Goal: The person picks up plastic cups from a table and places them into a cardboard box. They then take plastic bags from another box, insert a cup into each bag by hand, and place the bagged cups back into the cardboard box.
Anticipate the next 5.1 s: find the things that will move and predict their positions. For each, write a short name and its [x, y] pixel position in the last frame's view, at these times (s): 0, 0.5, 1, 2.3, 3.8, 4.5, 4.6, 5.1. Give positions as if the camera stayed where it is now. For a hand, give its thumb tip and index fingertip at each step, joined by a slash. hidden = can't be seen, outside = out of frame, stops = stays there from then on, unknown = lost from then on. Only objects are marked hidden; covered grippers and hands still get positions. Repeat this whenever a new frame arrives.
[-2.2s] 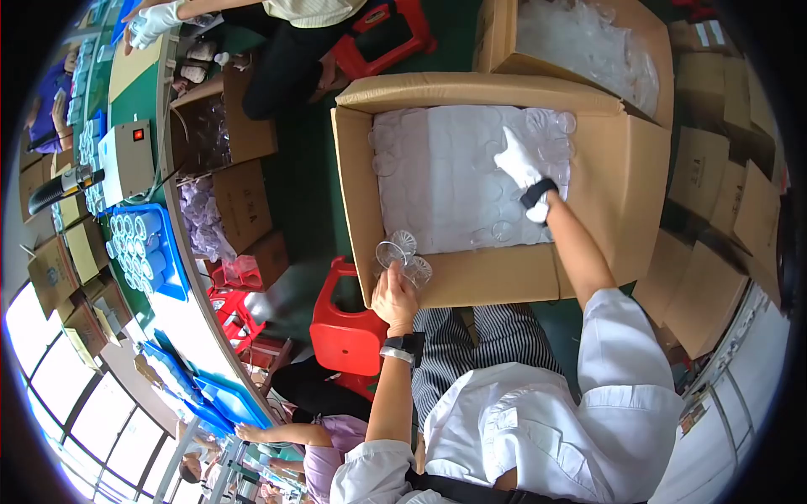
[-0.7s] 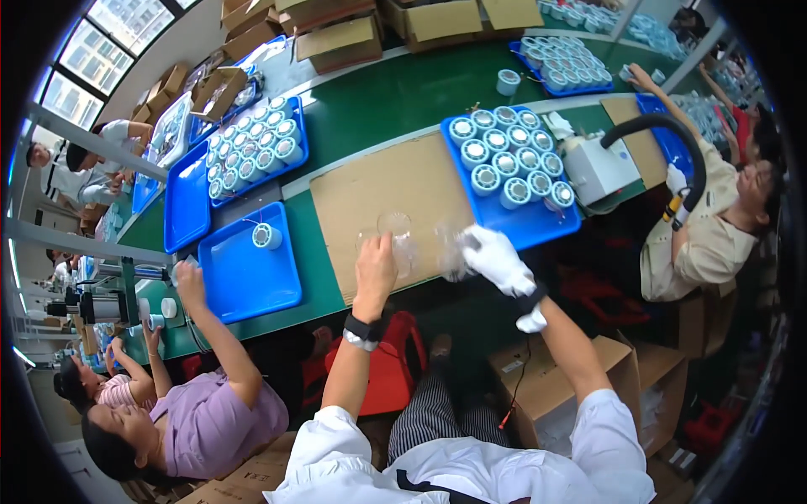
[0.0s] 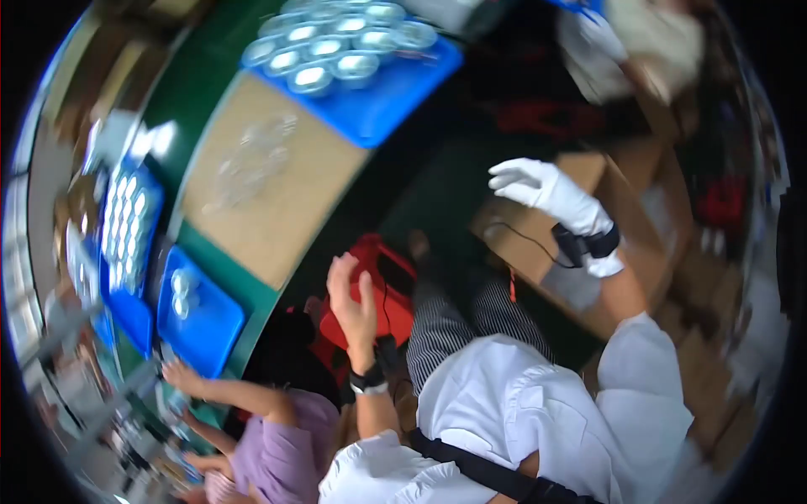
bunch of clear plastic cups: hidden hidden [559, 257] [579, 285] [556, 274] [552, 276] [552, 275] [571, 278]
left hand: [364, 276]/[355, 262] [546, 291]/[554, 279] [491, 324]/[492, 318] [570, 278]/[564, 274] [550, 287]/[556, 277] [554, 286]/[558, 274] [554, 285]/[558, 273] [558, 292]/[568, 278]
right hand: [508, 193]/[497, 176] [546, 279]/[542, 276] [556, 263]/[558, 248] [587, 304]/[589, 275] [589, 267]/[592, 261] [588, 270]/[587, 269] [589, 271]/[588, 270] [605, 274]/[607, 262]

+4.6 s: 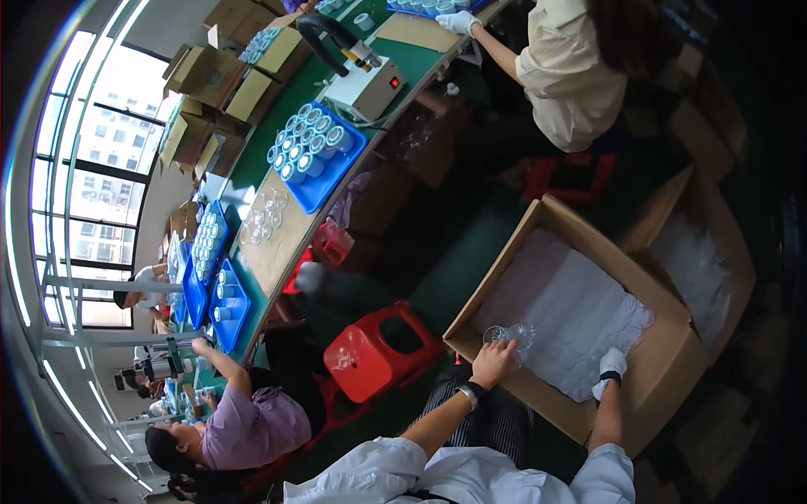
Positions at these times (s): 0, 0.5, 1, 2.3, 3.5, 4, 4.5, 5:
bunch of clear plastic cups: [508, 341] [461, 339] [262, 286] [247, 255] hidden hidden hidden [250, 259]
bunch of clear plastic cups: hidden [591, 338] [308, 241] [282, 223] hidden hidden hidden [275, 227]
clear plastic cup: hidden hidden hidden hidden hidden hidden [474, 346] [286, 299]
left hand: [511, 354]/[516, 341] [462, 347]/[471, 332] [282, 290]/[283, 284] [287, 231]/[284, 231] [438, 358]/[444, 354] [490, 397]/[500, 386] [478, 356]/[476, 345] [298, 305]/[296, 302]
right hand: [609, 353]/[610, 353] [580, 347]/[585, 332] [319, 242]/[314, 240] [291, 215]/[287, 212] [604, 410]/[602, 409] [557, 381]/[562, 373] [481, 368]/[494, 338] [503, 360]/[506, 352]

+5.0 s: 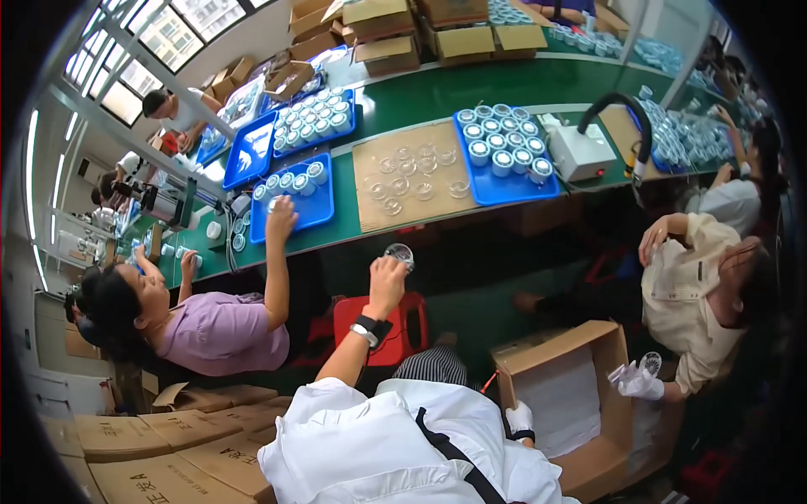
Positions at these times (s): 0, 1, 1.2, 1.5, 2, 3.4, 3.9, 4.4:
white paper liner sheet: [557, 401] [557, 401] [557, 401] [540, 379] [555, 397] [559, 414] [591, 446] [587, 417]
left hand: [408, 272]/[408, 269] [436, 280]/[442, 270] [424, 349]/[431, 344] [422, 364]/[422, 357] [479, 401]/[481, 395] [564, 361]/[565, 359] [549, 422]/[563, 423] [536, 443]/[546, 433]
right hand: [510, 408]/[513, 402] [540, 423]/[542, 425] [535, 428]/[535, 428] [518, 437]/[527, 440] [539, 429]/[538, 434] [528, 456]/[526, 444] [605, 430]/[605, 422] [563, 414]/[572, 397]

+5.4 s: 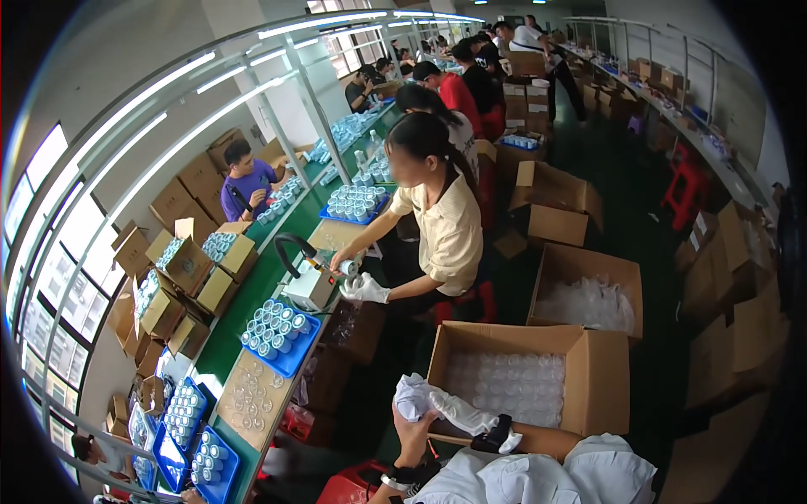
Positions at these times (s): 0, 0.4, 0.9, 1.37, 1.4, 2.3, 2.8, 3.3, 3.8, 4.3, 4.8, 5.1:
large open cardboard box: [523, 382] [523, 382] [523, 382] [523, 382] [523, 382] [523, 382] [523, 382] [499, 395] [503, 401] stops
white paper liner sheet: [414, 397] [439, 430] hidden hidden hidden hidden [410, 454] [338, 386] hidden hidden hidden hidden
left hand: [438, 410]/[414, 390] [444, 441]/[446, 425] [450, 448]/[449, 441] [446, 447]/[451, 441] [449, 447]/[452, 443] [452, 462]/[457, 459] [418, 460]/[415, 455] [338, 392]/[340, 393] [354, 420]/[359, 422] [405, 463]/[409, 465] [456, 402]/[459, 401] [480, 387]/[482, 382]
right hand: [428, 396]/[417, 390] [441, 430]/[423, 423] [432, 443]/[427, 437] [438, 443]/[431, 439] [438, 444]/[432, 439] [433, 459]/[438, 457] [416, 447]/[413, 438] [428, 445]/[434, 439] [425, 441]/[433, 442] [469, 434]/[469, 431] [507, 390]/[510, 388] [508, 395]/[509, 390]

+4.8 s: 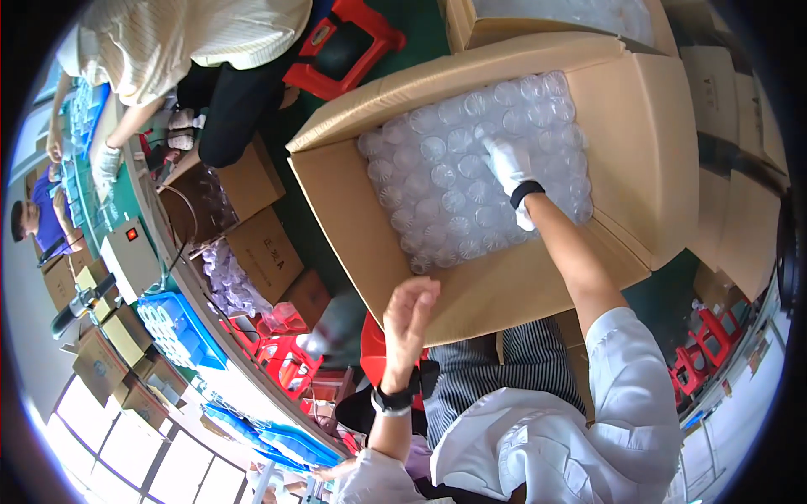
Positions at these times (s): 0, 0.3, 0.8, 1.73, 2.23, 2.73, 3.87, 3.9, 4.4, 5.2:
bunch of thin clear plastic bags: hidden hidden [505, 183] [494, 186] [565, 177] [526, 169] [565, 165] [566, 167] [560, 173] [529, 173]
left hand: [432, 295]/[433, 281] [456, 223]/[453, 204] [486, 196]/[490, 190] [460, 186]/[467, 174] [500, 159]/[503, 150] [496, 156]/[497, 145] [492, 153]/[489, 139] [491, 153]/[488, 140] [474, 167]/[476, 160] [462, 169]/[460, 166]
right hand: [488, 154]/[489, 147] [492, 161]/[491, 152] [494, 146]/[494, 141] [468, 172]/[456, 142] [575, 136]/[574, 129] [517, 158]/[520, 160] [572, 146]/[571, 143] [574, 147]/[572, 144] [566, 149]/[564, 148] [522, 171]/[521, 156]

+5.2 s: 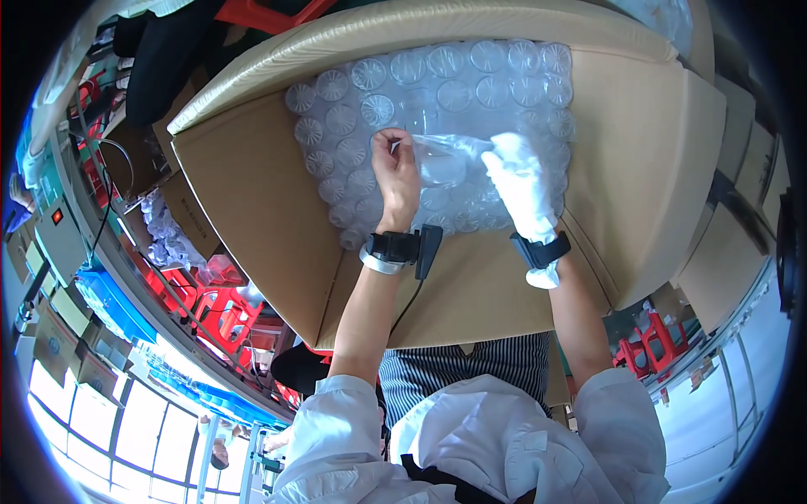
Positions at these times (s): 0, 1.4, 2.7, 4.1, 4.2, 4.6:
bunch of thin clear plastic bags: [492, 161] [544, 177] [490, 171] [503, 126] [494, 119] [506, 122]
left hand: [406, 141]/[404, 138] [444, 111]/[452, 102] [443, 139]/[442, 132] [441, 111]/[425, 77] [419, 104]/[402, 70] [419, 88]/[416, 52]
right hand: [482, 159]/[485, 140] [520, 159]/[525, 162] [466, 161]/[462, 144] [479, 111]/[474, 105] [473, 116]/[471, 108] [479, 132]/[476, 128]

